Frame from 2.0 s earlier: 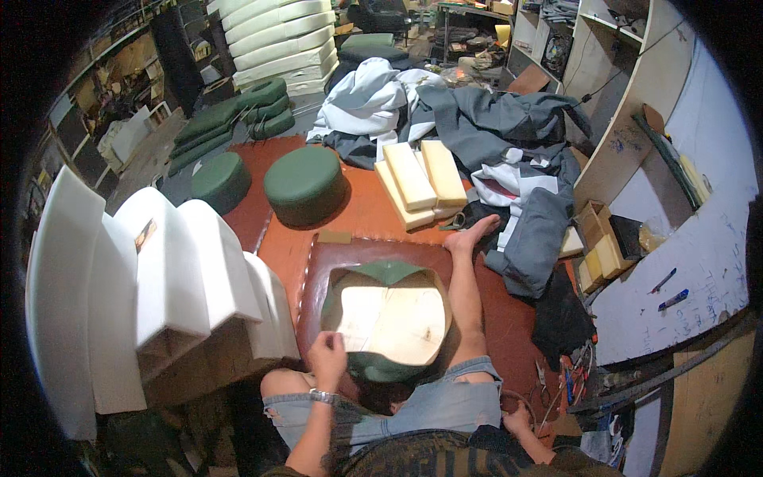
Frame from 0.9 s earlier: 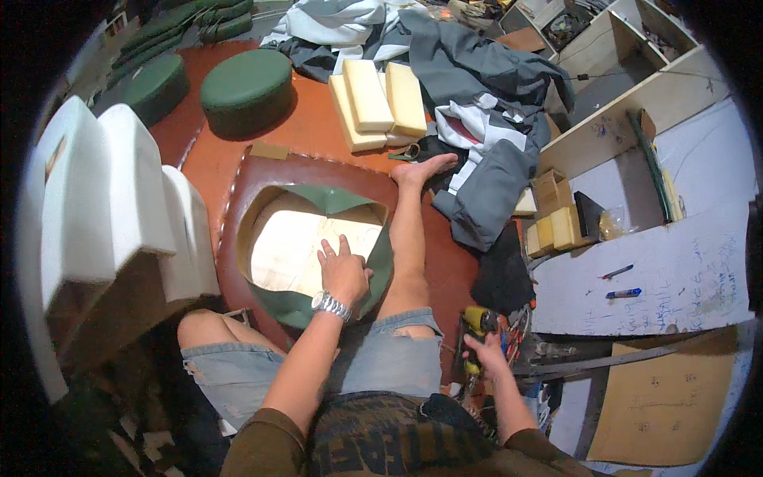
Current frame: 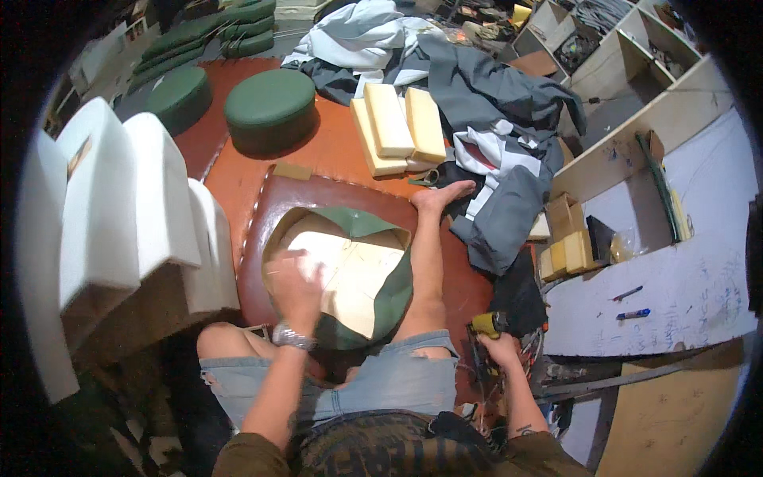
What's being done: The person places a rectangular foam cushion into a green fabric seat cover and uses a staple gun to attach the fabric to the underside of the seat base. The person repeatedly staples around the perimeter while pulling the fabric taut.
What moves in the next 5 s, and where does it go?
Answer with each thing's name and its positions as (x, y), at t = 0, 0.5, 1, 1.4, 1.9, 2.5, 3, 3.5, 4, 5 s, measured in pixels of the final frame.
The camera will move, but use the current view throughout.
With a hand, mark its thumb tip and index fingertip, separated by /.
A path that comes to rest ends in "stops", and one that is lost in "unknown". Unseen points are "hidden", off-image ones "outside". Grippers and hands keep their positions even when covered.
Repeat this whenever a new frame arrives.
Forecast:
round wooden seat with green cover: (339, 277) (326, 247) (311, 228) (332, 267) (327, 283) (311, 261) (314, 260) (319, 262) (320, 262) (313, 257)
yellow and black staple gun: (486, 333) (468, 371) (468, 369) (467, 365) (467, 366) (467, 367) (460, 319) (401, 292) (407, 305) (427, 290)
left hand: (319, 271)/(303, 258) (266, 191)/(262, 189) (363, 240)/(347, 259) (325, 333)/(304, 323) (258, 281)/(251, 275) (382, 302)/(357, 297) (359, 292)/(349, 284) (360, 286)/(347, 267) (270, 251)/(255, 236) (361, 295)/(349, 290)
right hand: (477, 339)/(480, 340) (460, 376)/(470, 380) (462, 375)/(472, 378) (462, 373)/(473, 375) (461, 374)/(473, 376) (461, 374)/(474, 378) (452, 329)/(459, 321) (396, 308)/(402, 297) (401, 320)/(403, 319) (423, 309)/(423, 300)

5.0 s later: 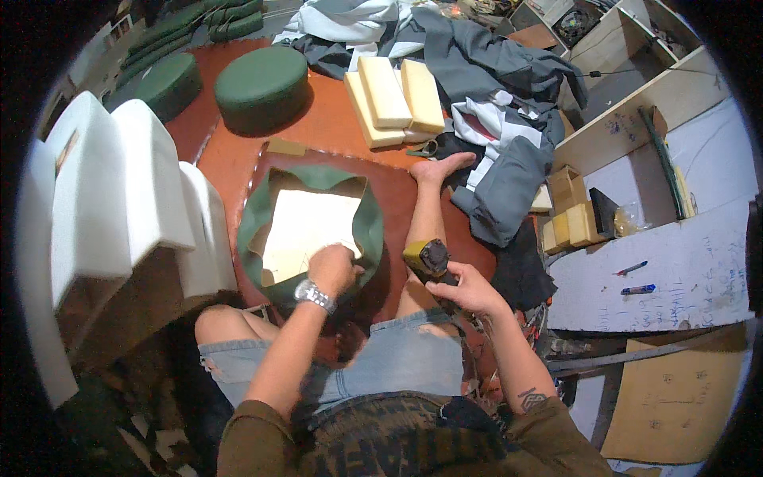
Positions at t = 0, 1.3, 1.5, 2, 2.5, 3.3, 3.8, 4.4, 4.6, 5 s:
yellow and black staple gun: (429, 266) (383, 268) (383, 280) (368, 287) (368, 284) (407, 251) (392, 246) (402, 261) (442, 278) (458, 281)
left hand: (361, 273)/(349, 268) (340, 278)/(330, 268) (342, 274)/(333, 263) (340, 272)/(331, 263) (337, 277)/(328, 268) (365, 246)/(352, 242) (364, 246)/(351, 244) (351, 241)/(340, 239) (278, 237)/(260, 234) (212, 302)/(208, 300)
right hand: (426, 285)/(425, 276) (375, 282)/(383, 293) (377, 294)/(386, 304) (361, 302)/(370, 301) (366, 303)/(373, 296) (407, 268)/(410, 257) (390, 263)/(399, 263) (400, 276)/(407, 265) (433, 282)/(438, 278) (447, 281)/(450, 281)

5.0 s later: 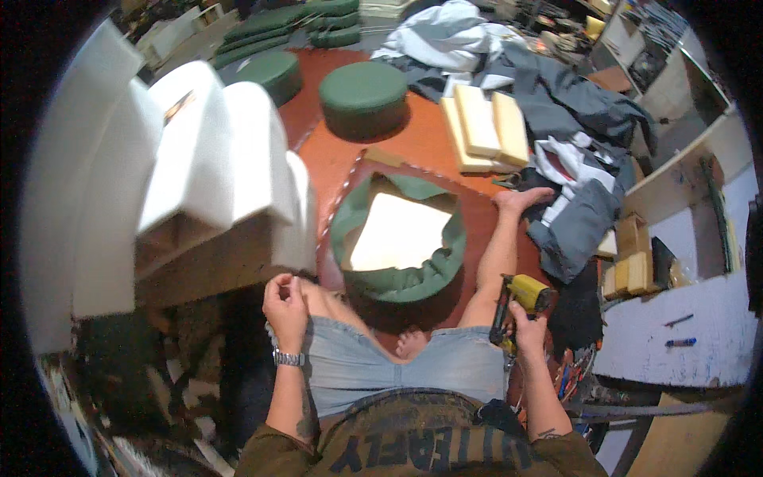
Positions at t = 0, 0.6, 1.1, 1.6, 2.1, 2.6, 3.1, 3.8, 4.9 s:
yellow and black staple gun: (522, 304) (527, 298) (523, 298) (470, 280) (479, 275) (510, 268) (514, 261) (409, 309) (540, 290)
left hand: (296, 275)/(292, 274) (300, 330)/(293, 326) (289, 338)/(283, 334) (367, 291)/(369, 298) (430, 341)/(443, 330) (420, 309)/(431, 275) (465, 337)/(453, 280) (364, 248)/(366, 234) (422, 247)/(413, 245)
right hand: (513, 303)/(515, 303) (523, 293)/(525, 294) (517, 297)/(517, 299) (492, 290)/(468, 282) (522, 264)/(468, 263) (558, 264)/(509, 246) (557, 258)/(512, 248) (412, 293)/(396, 296) (528, 302)/(525, 289)

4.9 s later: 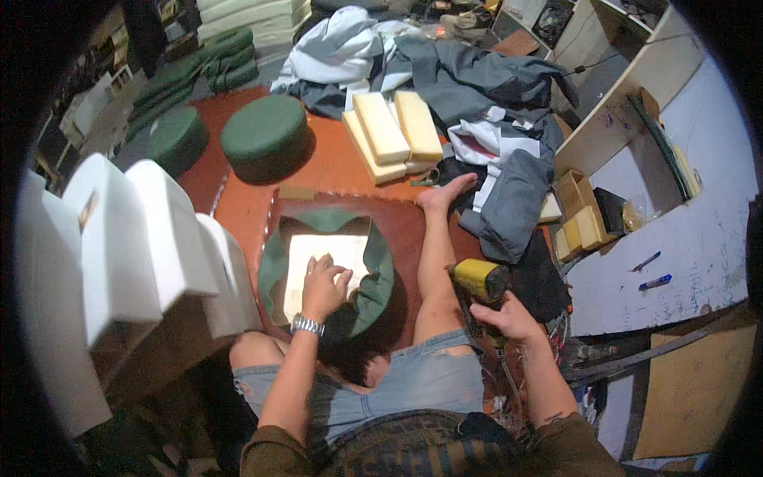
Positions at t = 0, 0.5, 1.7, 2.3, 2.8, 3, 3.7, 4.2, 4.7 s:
yellow and black staple gun: (480, 289) (416, 300) (409, 297) (408, 296) (413, 294) (423, 297) (406, 292) (403, 305) (412, 306)
left hand: (351, 277)/(343, 276) (372, 290)/(362, 288) (377, 294)/(367, 285) (378, 293)/(370, 282) (373, 288)/(364, 281) (375, 288)/(365, 280) (375, 289)/(366, 284) (369, 306)/(360, 296) (358, 296)/(361, 288)
right hand: (470, 306)/(466, 291) (417, 319)/(417, 310) (403, 316)/(410, 308) (405, 313)/(408, 306) (412, 310)/(415, 303) (420, 312)/(424, 308) (402, 311)/(410, 302) (396, 322)/(401, 312) (410, 323)/(420, 310)

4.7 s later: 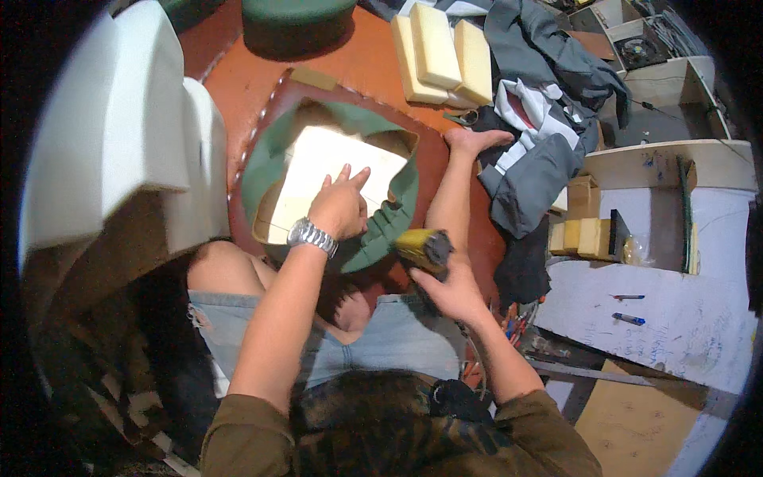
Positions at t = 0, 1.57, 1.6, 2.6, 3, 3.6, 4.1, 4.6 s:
round wooden seat with green cover: (330, 185) (342, 183) (341, 183) (347, 175) (346, 174) (347, 174) (346, 173) (345, 168)
yellow and black staple gun: (423, 253) (442, 285) (437, 285) (421, 253) (413, 256) (391, 254) (392, 254) (372, 252)
left hand: (358, 220)/(363, 211) (370, 234)/(362, 213) (370, 232)/(362, 211) (365, 250)/(348, 223) (364, 226)/(357, 201) (361, 224)/(350, 206) (356, 222)/(349, 212) (349, 225)/(345, 215)
right hand: (419, 273)/(428, 259) (440, 303)/(437, 292) (435, 305)/(434, 294) (411, 278)/(411, 277) (404, 281)/(406, 284) (377, 277)/(384, 269) (378, 279)/(382, 275) (364, 280)/(372, 266)

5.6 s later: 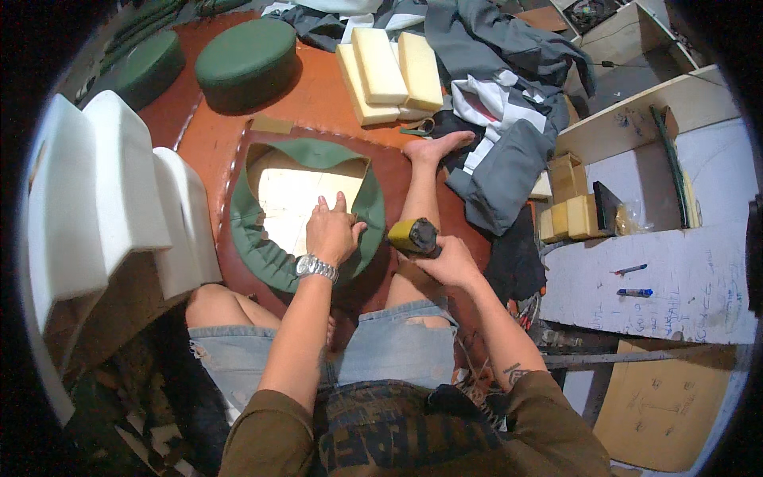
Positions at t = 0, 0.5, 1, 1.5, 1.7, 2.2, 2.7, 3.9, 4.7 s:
round wooden seat with green cover: (306, 215) (308, 214) (308, 212) (310, 212) (309, 214) (310, 212) (308, 211) (291, 209) (283, 168)
yellow and black staple gun: (414, 240) (398, 230) (400, 231) (394, 239) (397, 242) (382, 253) (470, 303) (445, 326) (452, 332)
left hand: (360, 227)/(349, 218) (363, 228)/(351, 226) (364, 247)/(352, 233) (360, 238)/(350, 229) (360, 237)/(349, 229) (361, 233)/(346, 226) (332, 226)/(325, 214) (233, 204)/(226, 204) (332, 207)/(314, 209)
right hand: (415, 263)/(419, 249) (400, 253)/(407, 240) (395, 250)/(406, 242) (394, 259)/(409, 256) (388, 262)/(402, 255) (385, 272)/(396, 261) (455, 308)/(465, 306) (446, 341)/(451, 340) (454, 346)/(455, 343)

